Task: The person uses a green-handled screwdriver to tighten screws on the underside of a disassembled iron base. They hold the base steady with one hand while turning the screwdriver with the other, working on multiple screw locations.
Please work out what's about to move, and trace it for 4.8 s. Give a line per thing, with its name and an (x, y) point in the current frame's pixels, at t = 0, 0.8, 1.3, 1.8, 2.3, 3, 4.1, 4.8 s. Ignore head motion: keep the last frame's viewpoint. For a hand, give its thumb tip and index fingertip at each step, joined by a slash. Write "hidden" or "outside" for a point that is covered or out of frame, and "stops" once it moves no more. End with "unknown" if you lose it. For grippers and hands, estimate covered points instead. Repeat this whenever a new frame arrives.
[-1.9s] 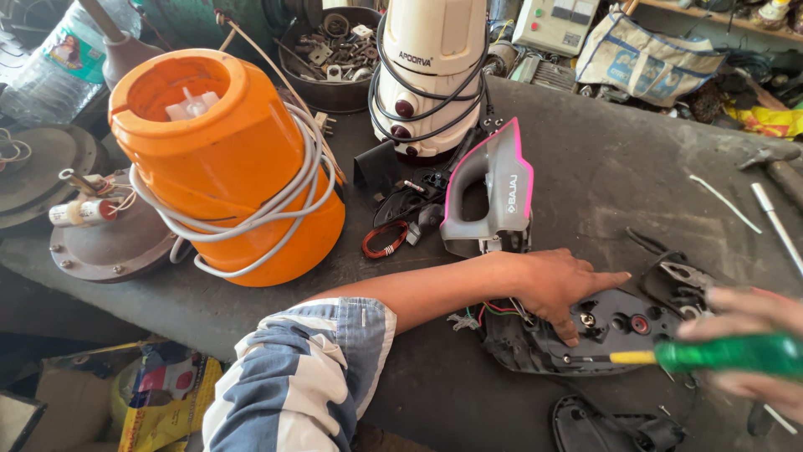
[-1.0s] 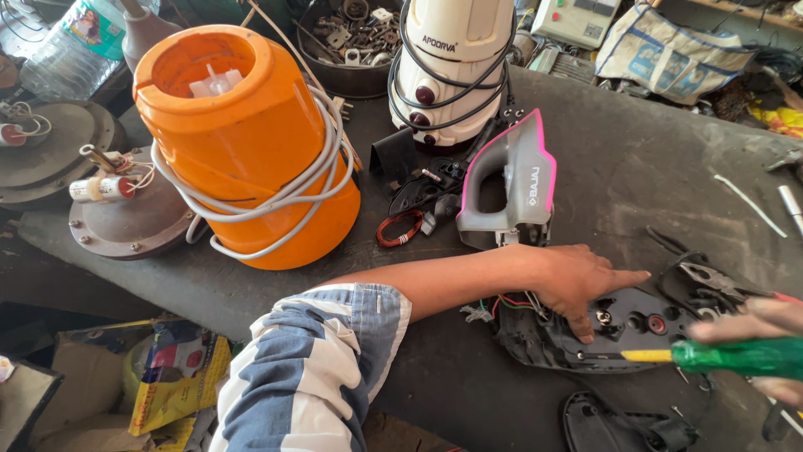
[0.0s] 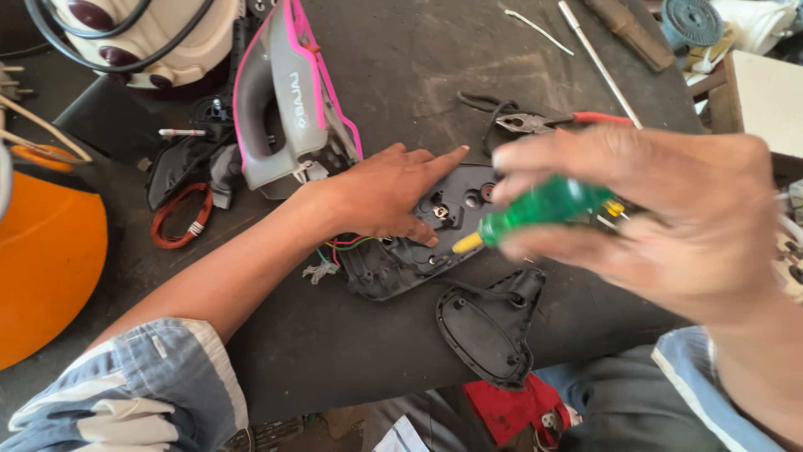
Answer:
green-handled screwdriver: (517, 220) (516, 219) (515, 222) (513, 229) (512, 229) (503, 207) (499, 224) (492, 224)
left hand: (428, 246)/(462, 142) (425, 246)/(455, 160) (426, 245)/(461, 146) (426, 242)/(452, 158) (427, 242)/(457, 141) stops
right hand: (511, 254)/(502, 163) (538, 243)/(499, 167) (528, 257)/(495, 165) (515, 257)/(489, 172) (511, 258)/(484, 179) (505, 240)/(502, 159) (509, 259)/(484, 184) (494, 262)/(462, 189)

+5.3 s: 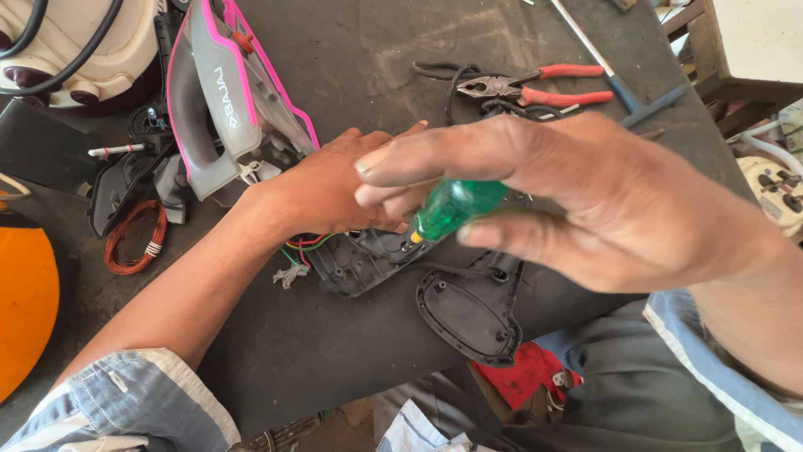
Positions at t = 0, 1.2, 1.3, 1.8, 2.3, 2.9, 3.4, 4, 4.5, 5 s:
green-handled screwdriver: (445, 211) (452, 213) (469, 190) (441, 212) (421, 232) (430, 223) (422, 234) (437, 231) (433, 226) (426, 234)
left hand: (398, 232)/(424, 155) (391, 245)/(416, 120) (388, 247)/(417, 116) (390, 248)/(410, 122) stops
right hand: (461, 252)/(417, 170) (477, 238)/(468, 186) (501, 218)/(477, 192) (512, 199)/(515, 172) (487, 208)/(501, 182) (508, 190)/(517, 172) (479, 211)/(473, 188) (484, 211)/(509, 188) (488, 215)/(487, 187) (485, 210)/(508, 190)

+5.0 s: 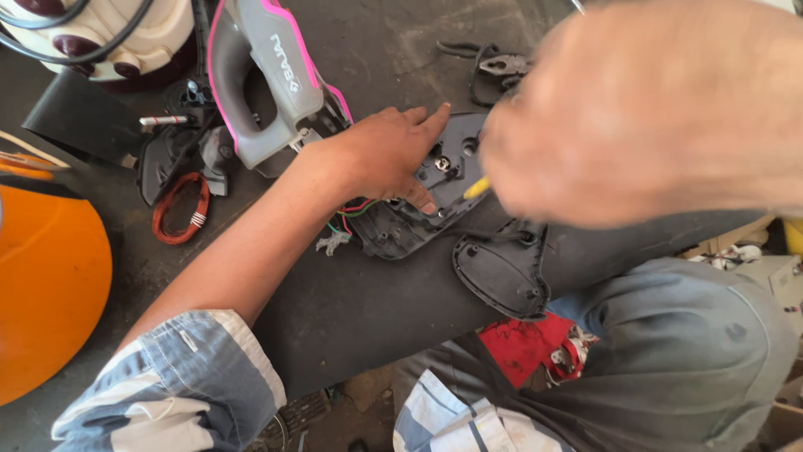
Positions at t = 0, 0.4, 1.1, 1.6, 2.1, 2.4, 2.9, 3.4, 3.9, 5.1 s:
green-handled screwdriver: (481, 187) (479, 188) (476, 191) (473, 192) (464, 200) (485, 183) (483, 183) (488, 179) (486, 180) (520, 144)
left hand: (426, 217)/(442, 100) (425, 218)/(443, 100) (423, 218)/(439, 101) (425, 217)/(441, 100) (423, 216)/(441, 100) (422, 217)/(440, 108) (422, 216)/(441, 100) (425, 215)/(442, 99) (424, 216)/(442, 100) (438, 192)/(454, 88)
right hand: (537, 162)/(563, 140) (529, 173)/(542, 145) (546, 160)/(551, 138) (538, 166)/(567, 139) (537, 170)/(558, 138) (540, 149)/(557, 131) (528, 159)/(556, 136) (522, 172)/(543, 144) (531, 169)/(539, 138) (532, 160)/(502, 125)

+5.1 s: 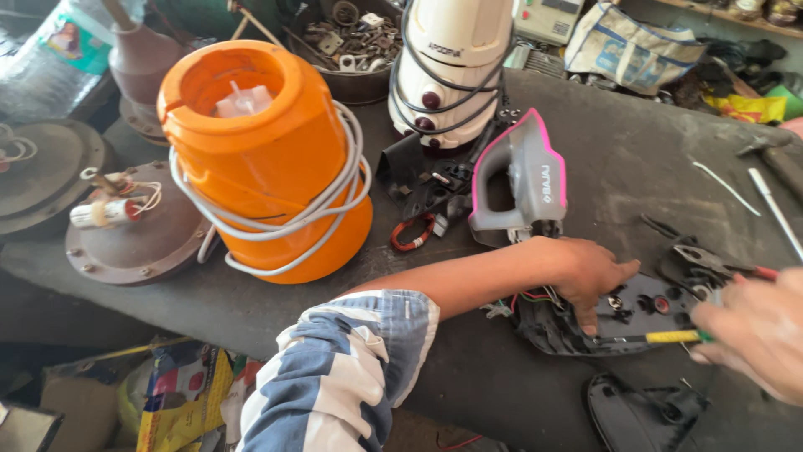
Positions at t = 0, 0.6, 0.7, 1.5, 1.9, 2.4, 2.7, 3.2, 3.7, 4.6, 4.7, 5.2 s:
green-handled screwdriver: (690, 335) (684, 341) (659, 343) (789, 341) (766, 325) (761, 359) (757, 321) (749, 324) (767, 373) (759, 336) (754, 345) (710, 332)
left hand: (581, 332)/(636, 257) (572, 341)/(627, 262) (571, 344)/(628, 263) (567, 346)/(624, 265) (568, 347)/(626, 265) (565, 346)/(624, 265) (567, 346)/(625, 267) (569, 347)/(627, 267) (568, 350)/(627, 268) (567, 346)/(624, 268) (566, 346)/(624, 267) (567, 328)/(625, 270)
right hand: (698, 357)/(678, 310) outside/(787, 368) outside outside outside/(770, 333) outside/(769, 319) outside/(775, 363) outside/(753, 338) outside/(779, 317) outside/(763, 359) outside/(768, 365) outside/(709, 346)

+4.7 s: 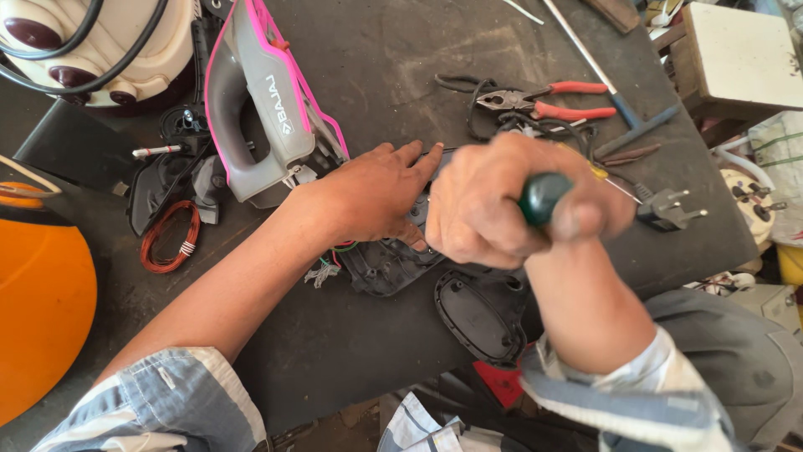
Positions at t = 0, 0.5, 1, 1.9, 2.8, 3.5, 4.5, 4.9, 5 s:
green-handled screwdriver: (542, 200) (516, 222) (586, 174) (633, 143) (640, 114) stops
small yellow screwdriver: (601, 173) (601, 173) (601, 173) (601, 173) hidden hidden (583, 131) stops
left hand: (414, 253)/(435, 142) (408, 234)/(438, 145) (403, 249)/(421, 155) (503, 394)/(556, 347) (465, 426)/(461, 412) (472, 426)/(466, 413) (464, 440)/(461, 424) stops
right hand: (591, 221)/(548, 234) (576, 218)/(488, 250) (583, 199)/(496, 232) (608, 157)/(619, 145) (563, 167)/(563, 157) (581, 172)/(578, 160) (569, 169)/(576, 153) (553, 178)/(558, 160) (550, 180)/(559, 161)

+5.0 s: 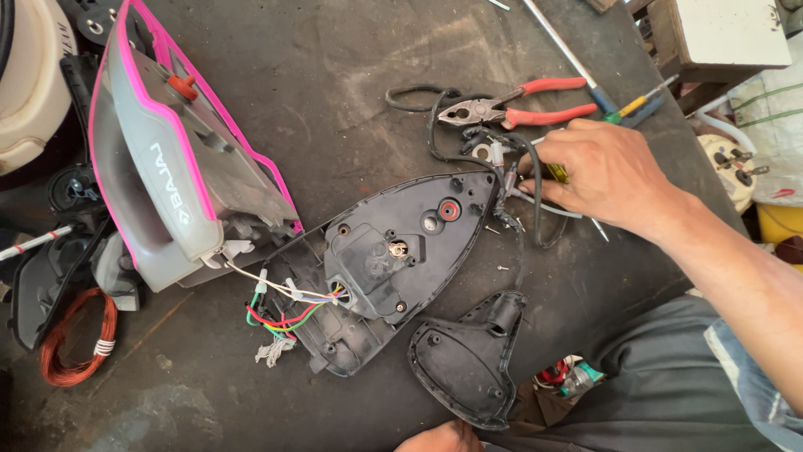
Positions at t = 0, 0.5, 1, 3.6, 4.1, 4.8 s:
small yellow screwdriver: (562, 176) (558, 214) stops
small metal screw: hidden hidden (471, 188) (345, 226) (344, 222) hidden
left hand: outside/(458, 436) (464, 446)/(460, 426) (467, 435)/(464, 419) (475, 427)/(474, 418) stops
right hand: (530, 190)/(538, 168) (553, 160)/(554, 142) (496, 190)/(484, 168) (358, 230)/(348, 217) (355, 233)/(353, 214) (352, 234)/(362, 213)

